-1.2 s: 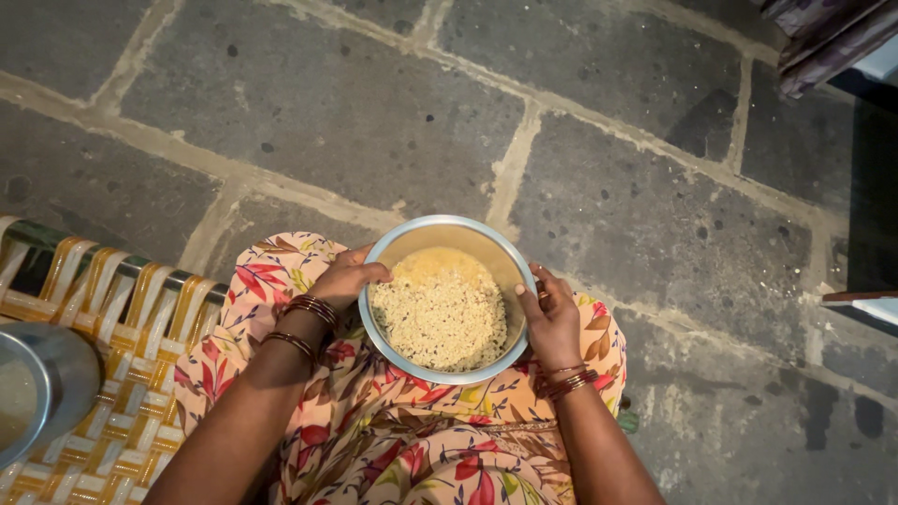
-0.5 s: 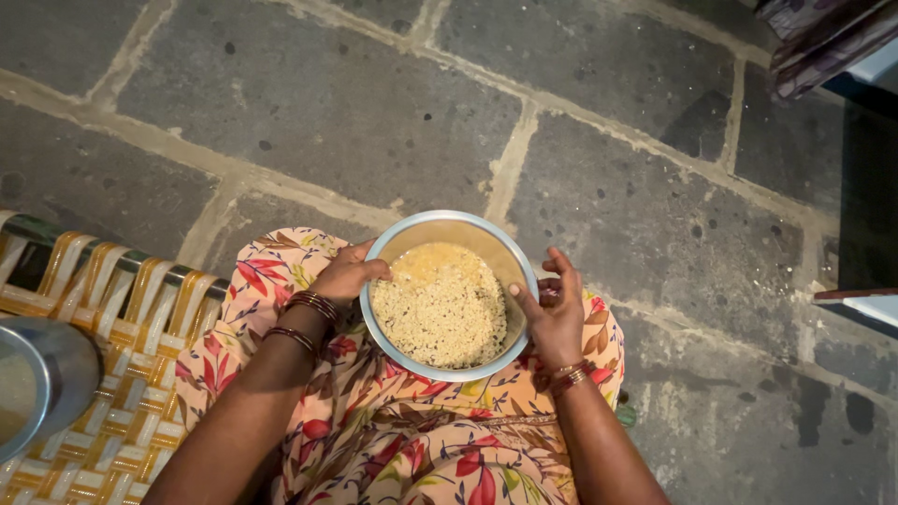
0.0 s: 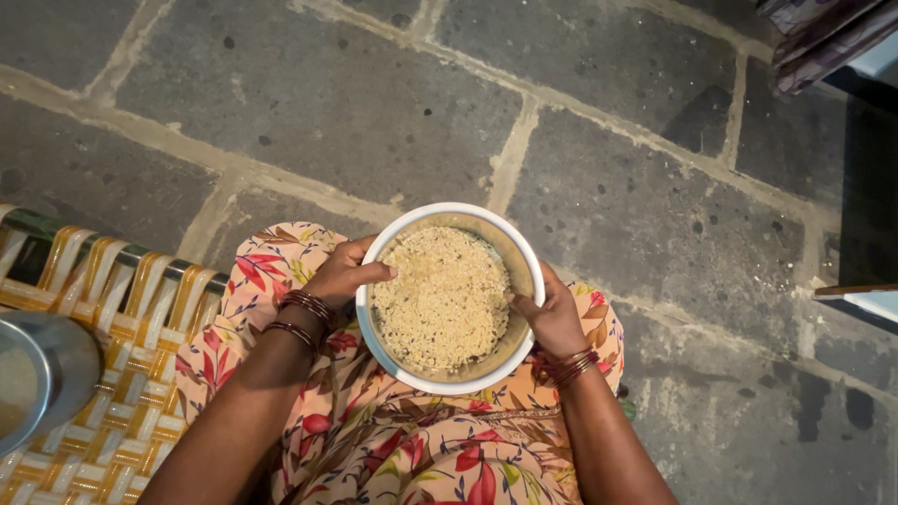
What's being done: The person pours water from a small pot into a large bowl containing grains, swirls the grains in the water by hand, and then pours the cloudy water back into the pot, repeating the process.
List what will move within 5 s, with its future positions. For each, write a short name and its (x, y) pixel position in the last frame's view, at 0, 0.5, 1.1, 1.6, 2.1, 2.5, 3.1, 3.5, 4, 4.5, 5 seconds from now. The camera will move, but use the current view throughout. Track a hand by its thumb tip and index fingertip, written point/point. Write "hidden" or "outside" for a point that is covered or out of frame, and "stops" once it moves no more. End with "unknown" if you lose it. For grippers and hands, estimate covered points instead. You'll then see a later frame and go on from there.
right hand: (514, 299)/(521, 255) (563, 262)/(552, 248) (578, 265)/(565, 261) (599, 256)/(560, 253) (615, 266)/(575, 253) (525, 287)/(504, 272) (529, 299)/(520, 257) (527, 294)/(515, 267) (510, 297)/(507, 279) (495, 308)/(500, 292) (524, 251)/(526, 228)

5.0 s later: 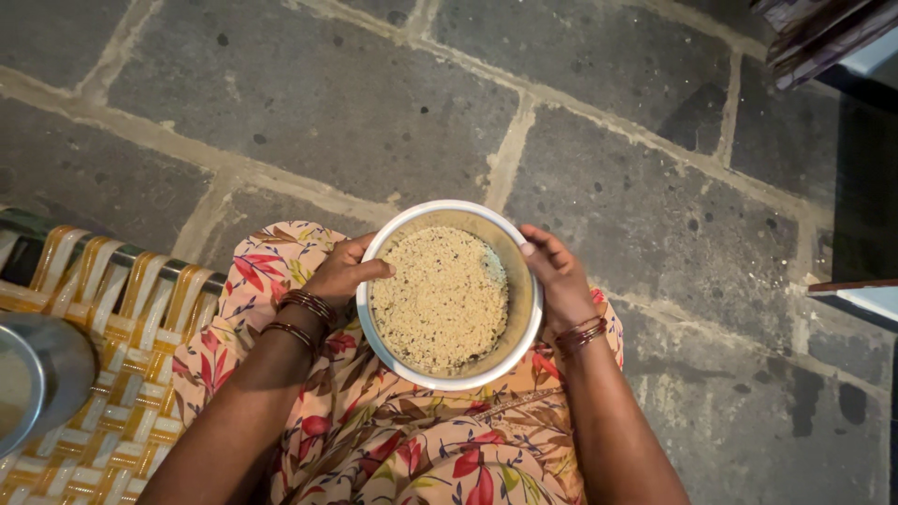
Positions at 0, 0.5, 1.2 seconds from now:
left hand: (391, 269)/(403, 242) (399, 265)/(396, 218) (394, 274)/(400, 242)
right hand: (522, 249)/(524, 226) (517, 282)/(511, 235) (518, 282)/(511, 237)

